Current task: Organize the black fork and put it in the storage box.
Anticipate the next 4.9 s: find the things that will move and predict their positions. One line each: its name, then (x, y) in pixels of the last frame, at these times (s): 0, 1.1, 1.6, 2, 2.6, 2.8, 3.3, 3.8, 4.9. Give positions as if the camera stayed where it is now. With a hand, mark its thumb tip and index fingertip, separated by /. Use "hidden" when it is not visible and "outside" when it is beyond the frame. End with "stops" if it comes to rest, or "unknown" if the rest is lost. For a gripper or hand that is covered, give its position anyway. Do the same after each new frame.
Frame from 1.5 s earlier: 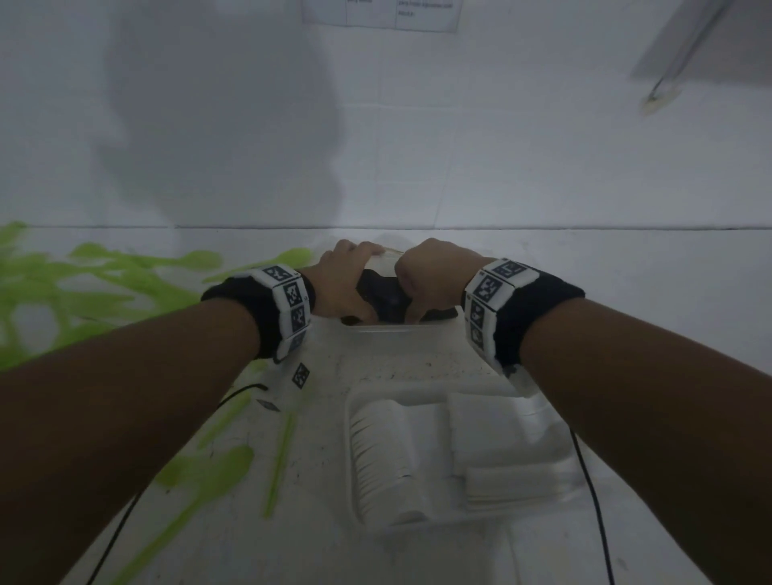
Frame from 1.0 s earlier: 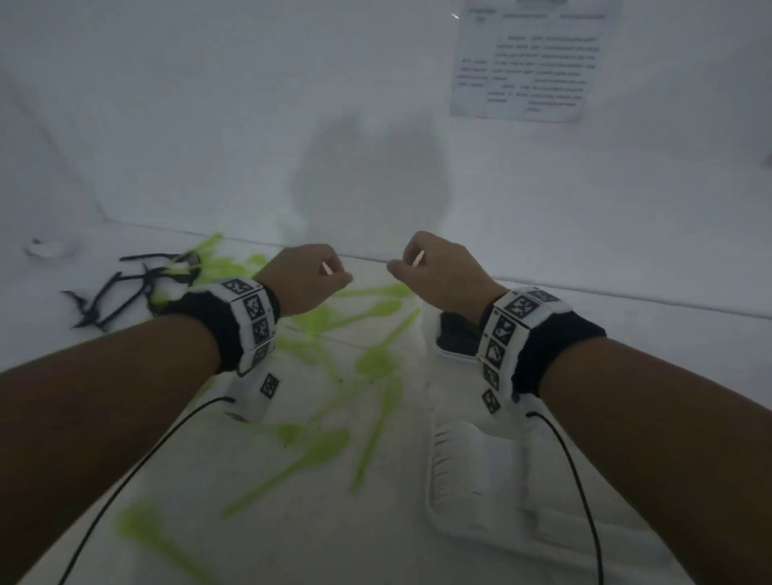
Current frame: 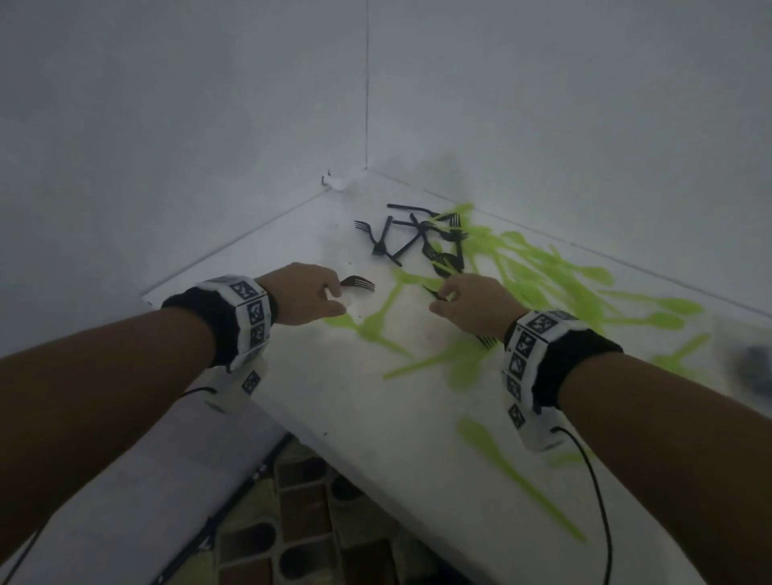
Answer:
bunch of black plastic forks: (352, 282) (363, 267) (395, 251) (401, 225) (393, 265) (394, 261) (385, 248) (406, 239) (412, 239)
bunch of black plastic forks: (446, 259) (458, 315) (451, 294) (485, 222) (419, 222) (424, 222) (393, 204) (434, 213) (435, 204)
left hand: (345, 307)/(337, 297) (362, 261)/(358, 251) (377, 239)/(389, 219) (386, 217)/(378, 211) (372, 235)/(382, 240) (370, 241)/(372, 237) (362, 220)/(363, 226) (377, 206)/(382, 219) (390, 208)/(416, 205)
right hand: (430, 302)/(442, 297) (446, 316)/(467, 302) (459, 291)/(463, 295) (457, 228)/(465, 238) (421, 231)/(418, 242) (421, 226)/(424, 237) (372, 214)/(373, 228) (409, 223)/(410, 224) (408, 189)/(406, 209)

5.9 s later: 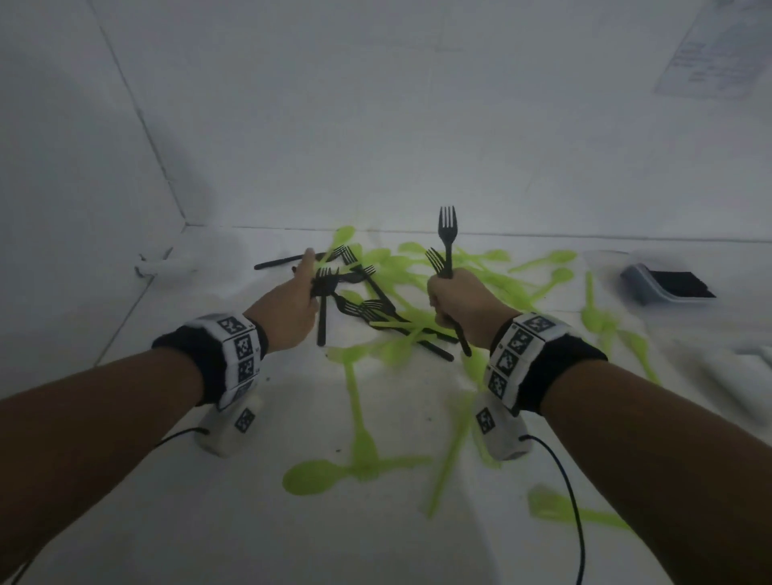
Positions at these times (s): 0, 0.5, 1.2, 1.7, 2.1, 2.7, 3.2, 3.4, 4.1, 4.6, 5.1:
bunch of black plastic forks: (321, 285) (311, 288) (333, 324) (295, 311) (306, 281) (287, 312) (283, 245) (303, 252) (324, 274) (418, 263) (550, 285)
bunch of black plastic forks: (448, 273) (393, 289) (387, 292) (388, 271) (384, 268) (352, 256) (353, 262) (363, 264) (422, 248) (525, 284) (640, 325)
left hand: (315, 298)/(318, 254) (312, 303)/(299, 307) (317, 312)/(330, 303) (286, 315)/(282, 311) (295, 285)/(291, 291) (274, 329)/(264, 320) (268, 256)/(265, 258) (291, 258)/(292, 256) (319, 301)/(318, 291) (423, 287)/(426, 292) (574, 299)/(569, 308)
right hand: (431, 289)/(436, 288) (388, 310)/(401, 315) (386, 319)/(405, 317) (381, 290)/(397, 289) (379, 282)/(390, 290) (353, 273)/(366, 281) (350, 278)/(364, 291) (369, 287)/(376, 293) (409, 255)/(409, 263) (496, 298)/(501, 299) (612, 310)/(607, 317)

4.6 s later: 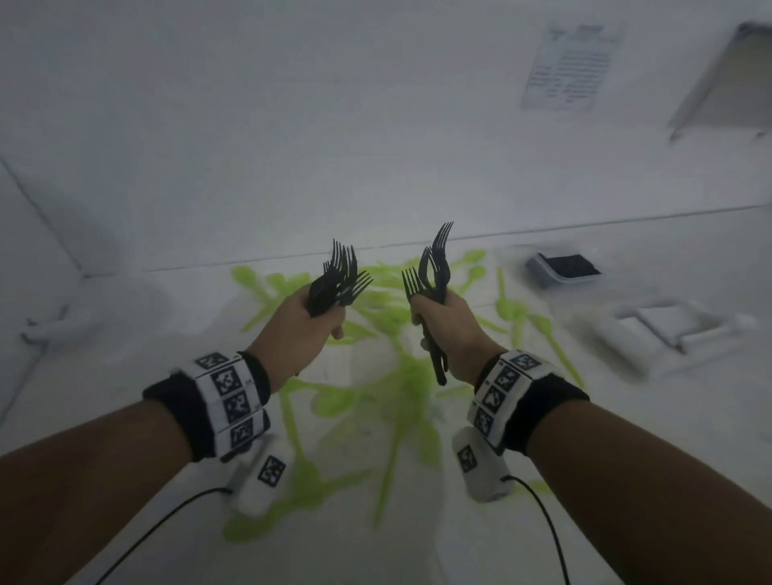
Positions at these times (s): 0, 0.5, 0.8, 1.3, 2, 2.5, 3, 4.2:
bunch of black plastic forks: (332, 286) (453, 288) (510, 304) (537, 308) (481, 295) (481, 299) (497, 312) (479, 325)
bunch of black plastic forks: (434, 289) (534, 309) (569, 306) (560, 296) (548, 289) (550, 294) (547, 291) (539, 303)
left hand: (340, 307)/(344, 311) (475, 297)/(473, 305) (532, 310)/(533, 320) (559, 308)/(557, 335) (493, 290)/(494, 305) (496, 302)/(500, 312) (521, 303)/(512, 316) (500, 311)/(502, 330)
right hand: (412, 306)/(416, 306) (510, 300)/(508, 307) (551, 291)/(538, 299) (541, 288)/(526, 299) (528, 278)/(524, 287) (542, 283)/(529, 288) (539, 280)/(529, 285) (525, 285)/(507, 294)

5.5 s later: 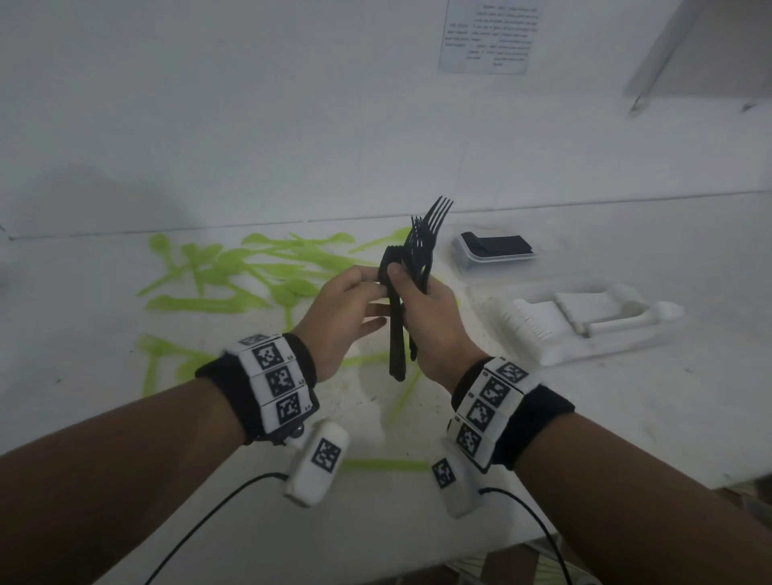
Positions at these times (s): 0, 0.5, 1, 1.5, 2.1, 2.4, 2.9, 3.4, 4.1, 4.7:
bunch of black plastic forks: (394, 308) (367, 311) (329, 309) (347, 290) (326, 298) (335, 298) (321, 308) (317, 303) (312, 311) (320, 312)
bunch of black plastic forks: (420, 271) (403, 286) (404, 286) (393, 287) (401, 281) (384, 278) (393, 279) (353, 283) (335, 263) (350, 257)
left hand: (385, 287)/(394, 282) (369, 290)/(361, 278) (330, 279)/(344, 265) (373, 264)/(369, 259) (353, 253)/(344, 259) (349, 258)/(347, 261) (338, 267)/(332, 268) (323, 260)/(324, 260) (315, 255)/(316, 266) (323, 281)/(322, 269)
right hand: (393, 268)/(380, 270) (366, 275)/(356, 292) (383, 271)/(373, 293) (370, 282)/(364, 308) (381, 274)/(387, 288) (364, 274)/(348, 279) (370, 267)/(372, 277) (337, 280)/(318, 276) (345, 282)/(328, 272) (358, 276)/(342, 264)

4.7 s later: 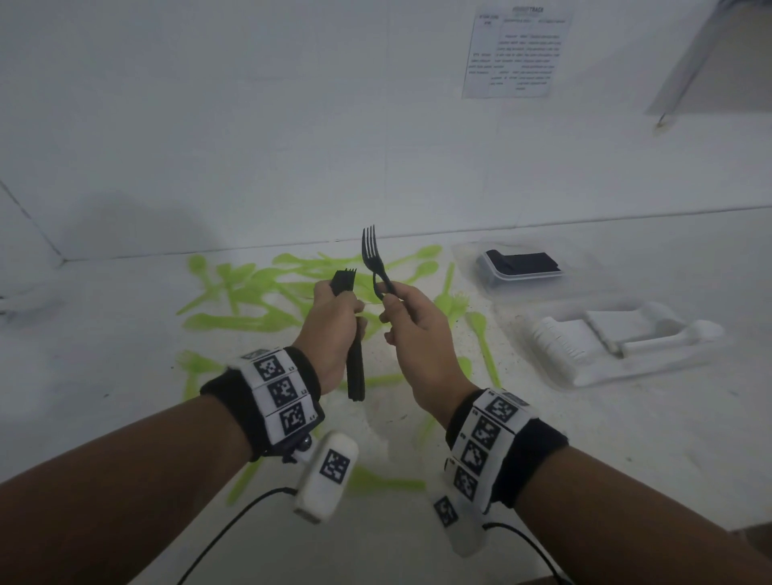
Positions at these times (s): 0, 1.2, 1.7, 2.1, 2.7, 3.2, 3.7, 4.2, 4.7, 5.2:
bunch of black plastic forks: (352, 330) (353, 324) (348, 321) (345, 315) (331, 311) (339, 313) (334, 317) (330, 315) (315, 315) (313, 310)
left hand: (355, 301)/(354, 289) (351, 297)/(355, 282) (359, 301)/(356, 283) (346, 287)/(340, 275) (328, 287)/(327, 270) (343, 271)/(334, 268) (329, 274)/(324, 270) (325, 270)/(318, 274) (296, 283)/(300, 269) (294, 272)/(298, 270)
right hand: (390, 296)/(375, 285) (363, 303)/(352, 290) (359, 310)/(344, 286) (357, 308)/(352, 270) (351, 313)/(336, 278) (349, 314)/(343, 283) (339, 326)/(333, 300) (339, 323)/(327, 291) (327, 319)/(313, 295) (333, 308)/(320, 285)

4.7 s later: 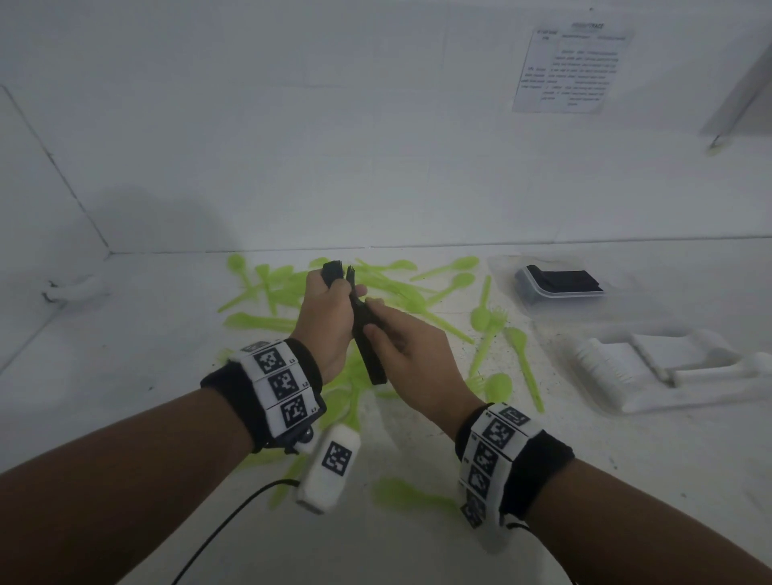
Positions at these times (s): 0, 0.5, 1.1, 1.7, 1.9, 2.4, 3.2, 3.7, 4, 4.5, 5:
bunch of black plastic forks: (363, 322) (361, 317) (352, 314) (423, 290) (487, 276) (632, 247) (582, 269) (573, 269) (572, 269) (562, 271) (572, 283)
left hand: (345, 289)/(349, 275) (347, 278)/(348, 276) (343, 274)/(349, 266) (399, 297)/(410, 281) (453, 285)/(461, 272) (596, 269)/(588, 248) (556, 288)/(547, 274) (553, 290)/(547, 275) (552, 280)/(548, 274) (547, 265)/(550, 259) (495, 278)/(455, 229)
right hand: (376, 327)/(363, 301) (382, 316)/(370, 292) (362, 311)/(343, 337) (446, 308)/(447, 292) (500, 296)/(494, 264) (609, 260)/(601, 253) (585, 293)/(583, 295) (583, 293)/(568, 290) (579, 287)/(585, 289) (559, 289)/(558, 293) (515, 244)/(508, 229)

